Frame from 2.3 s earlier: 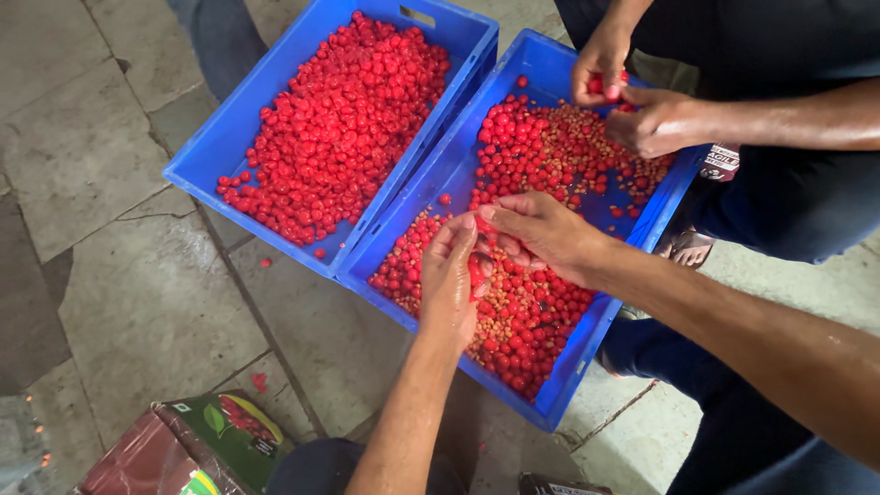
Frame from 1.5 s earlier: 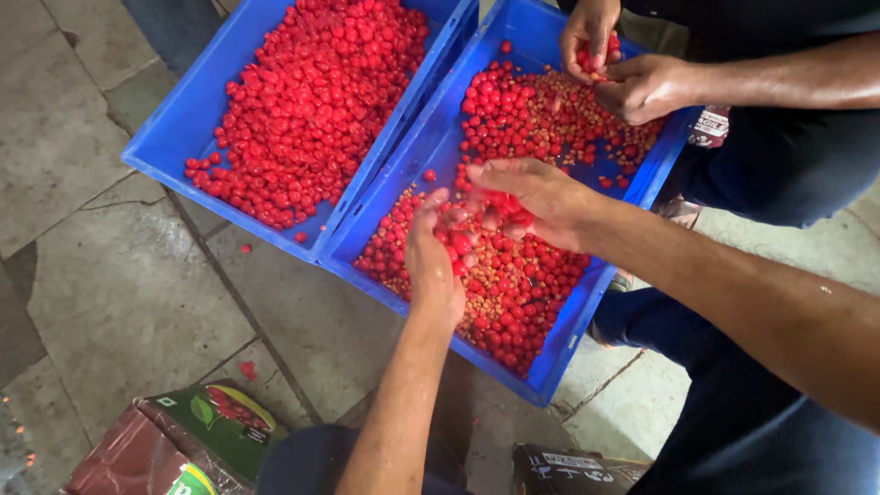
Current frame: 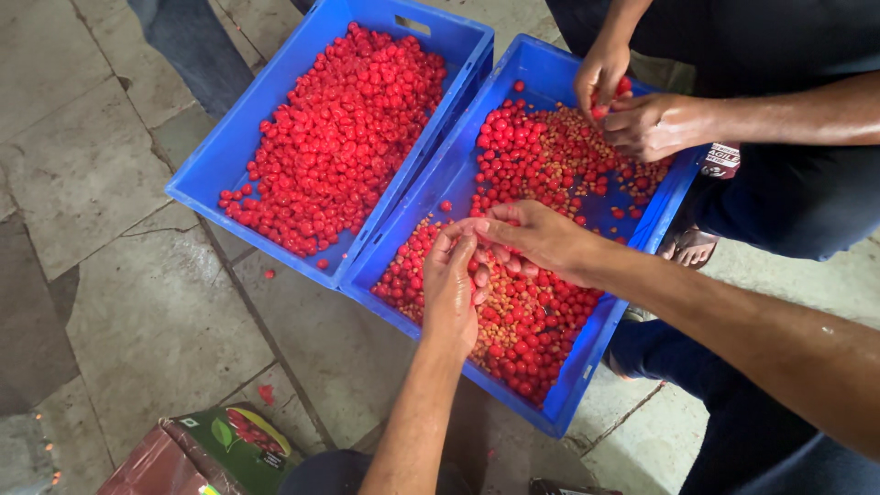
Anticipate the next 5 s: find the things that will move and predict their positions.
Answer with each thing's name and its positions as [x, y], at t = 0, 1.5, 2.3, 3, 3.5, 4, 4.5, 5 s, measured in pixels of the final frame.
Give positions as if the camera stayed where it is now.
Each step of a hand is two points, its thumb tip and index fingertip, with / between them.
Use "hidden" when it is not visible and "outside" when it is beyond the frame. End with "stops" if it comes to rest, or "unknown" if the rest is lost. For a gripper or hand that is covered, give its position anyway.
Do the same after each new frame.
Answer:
handful of red cherries: [490, 260] [487, 257] [495, 251] [502, 252] [495, 260] [496, 253] [496, 251] [504, 246]
right hand: [479, 224]/[484, 249] [478, 220]/[489, 252] [484, 209]/[494, 236] [483, 219]/[488, 245] [480, 227]/[481, 240] [480, 220]/[488, 247] [483, 213]/[489, 231] [486, 216]/[489, 237]

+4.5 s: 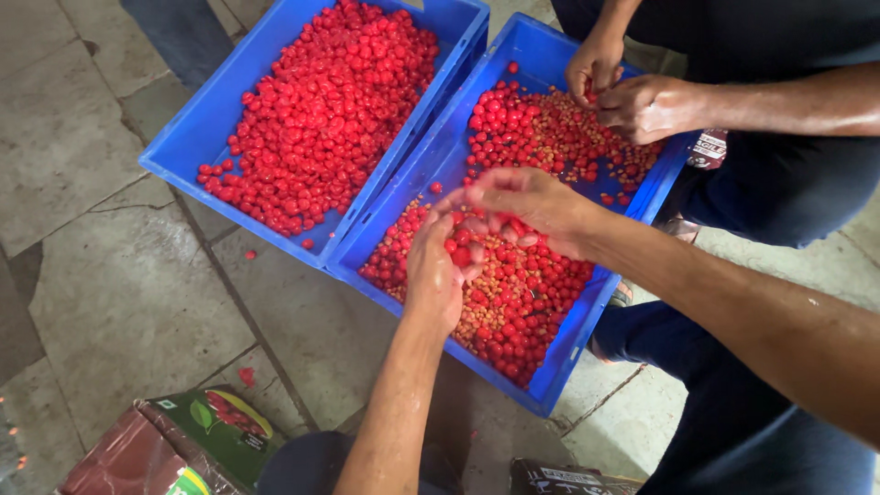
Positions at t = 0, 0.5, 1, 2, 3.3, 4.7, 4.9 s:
handful of red cherries: [487, 232] [494, 228] [507, 218] [500, 231] [506, 232] stops
left hand: [445, 216]/[462, 195] [462, 213]/[466, 205] [443, 220]/[451, 207] [460, 212]/[469, 210] [462, 215]/[465, 209] [490, 216]/[481, 208] [488, 221]/[484, 204]
right hand: [475, 193]/[480, 212] [478, 197]/[480, 218] [485, 178]/[488, 214] [476, 194]/[477, 223] [484, 206]/[478, 219] [480, 201]/[480, 231] [481, 200]/[482, 229]

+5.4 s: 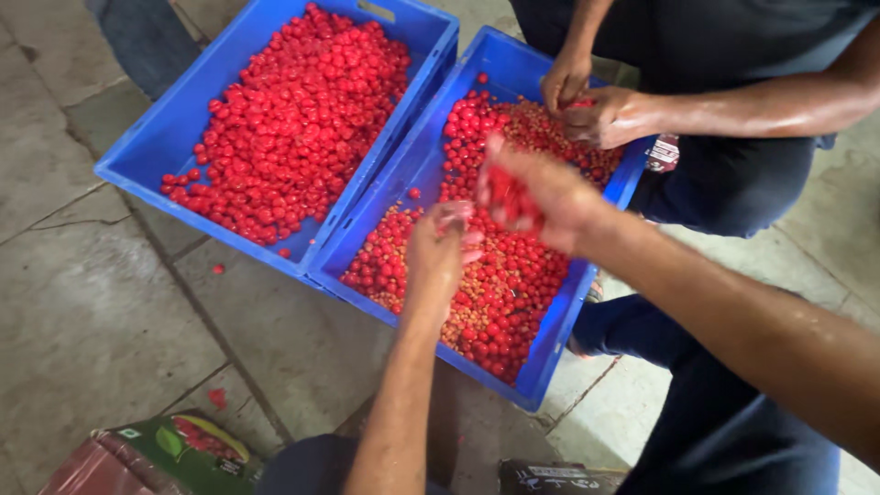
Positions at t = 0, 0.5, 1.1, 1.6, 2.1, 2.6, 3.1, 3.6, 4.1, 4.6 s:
handful of red cherries: hidden hidden hidden hidden [464, 225] [469, 230] [447, 233] [452, 243] [445, 242] [456, 239]
left hand: [464, 218]/[472, 208] [487, 240]/[475, 227] [501, 265]/[488, 240] [480, 245]/[466, 228] [430, 208]/[458, 189] [442, 201]/[466, 204] [442, 205]/[442, 201] [455, 218]/[459, 212] [451, 222]/[453, 220] [478, 228]/[473, 221]
right hand: [498, 139]/[491, 180] [308, 77]/[322, 36] [524, 304]/[512, 280] [528, 326]/[526, 317] [476, 187]/[468, 192] [461, 173]/[459, 172] [479, 192]/[468, 210] [474, 197]/[478, 246] [475, 192]/[473, 210] [471, 200]/[477, 204]

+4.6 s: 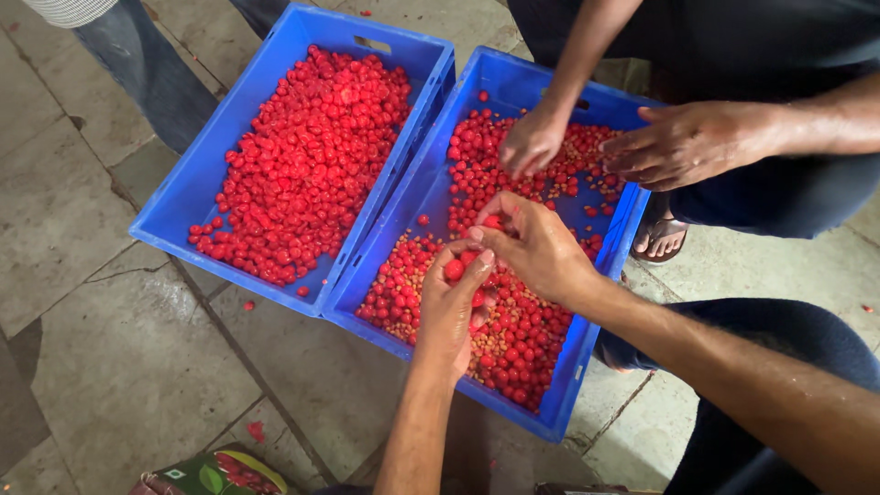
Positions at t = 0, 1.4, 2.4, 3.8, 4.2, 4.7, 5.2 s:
handful of red cherries: [465, 269] [464, 283] [467, 276] [483, 273] [476, 275] [466, 279] [474, 282]
left hand: [485, 257]/[481, 250] [454, 250]/[461, 240] [469, 249]/[472, 245] [474, 253]/[477, 241] [465, 250]/[472, 246] [442, 245]/[454, 231] [460, 251]/[471, 246]
right hand: [476, 230]/[483, 232] [473, 239]/[478, 240] [478, 232]/[492, 271] [489, 230]/[501, 266] [482, 240]/[497, 274] [466, 266]/[473, 277] [476, 240]/[482, 276]

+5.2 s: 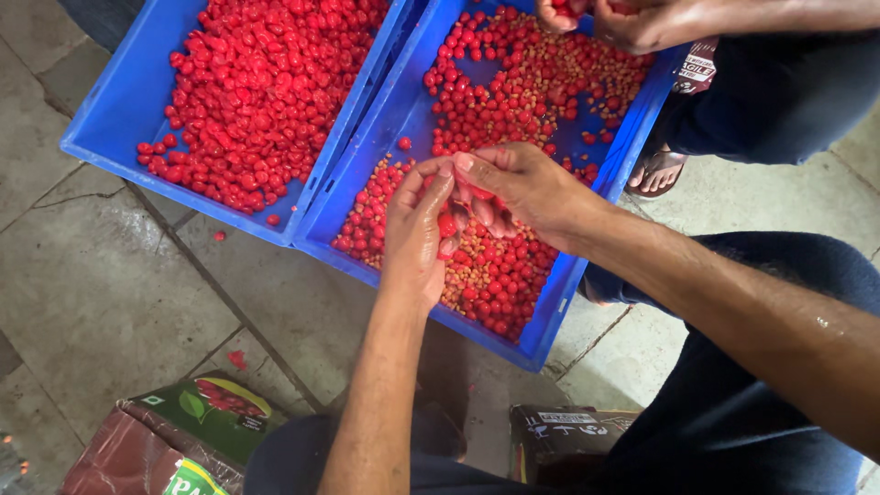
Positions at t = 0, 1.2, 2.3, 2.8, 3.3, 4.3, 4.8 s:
left hand: [445, 173]/[457, 168] [451, 172]/[463, 163] [445, 169]/[456, 160] [455, 174]/[465, 172] [452, 176]/[465, 176] [455, 177]/[464, 167] [427, 161]/[464, 145]

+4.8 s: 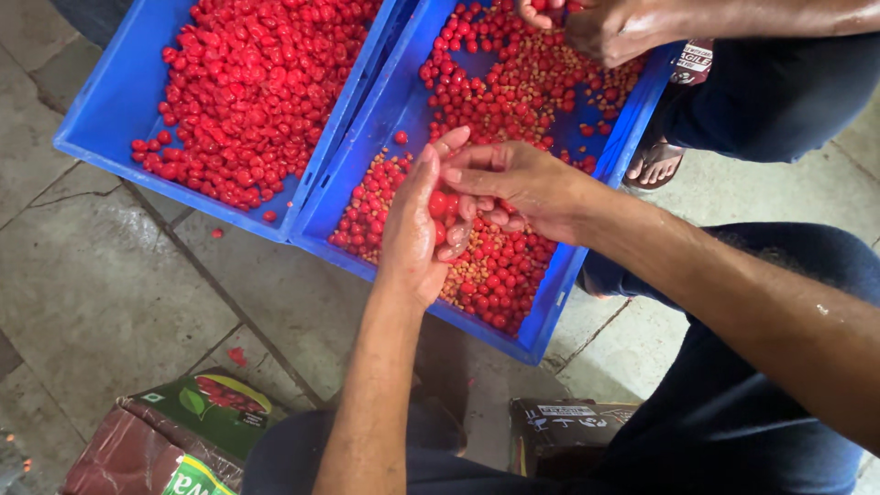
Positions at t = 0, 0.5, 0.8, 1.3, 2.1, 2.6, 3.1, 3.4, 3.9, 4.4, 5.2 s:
handful of red cherries: [451, 203] [461, 195] [468, 192] [441, 200] [424, 197] [461, 206] [480, 178] [449, 207] [461, 204] [480, 155] [471, 198]
left hand: [423, 154]/[460, 138] [453, 167]/[459, 163] [447, 166]/[450, 170] [425, 168]/[443, 133] [402, 160]/[418, 145] [442, 167]/[454, 162] [437, 173]/[445, 164] [423, 157]/[445, 140] [442, 168]/[450, 162] [411, 172]/[432, 154] [450, 170]/[464, 163]
right hand: [455, 165]/[459, 185] [464, 145]/[470, 180] [462, 153]/[462, 192] [454, 152]/[462, 175] [457, 161]/[468, 170] [458, 156]/[469, 187] [480, 130]/[472, 144] [449, 166]/[451, 184] [462, 148]/[470, 179] [510, 57]/[494, 88] [464, 154]/[469, 188]

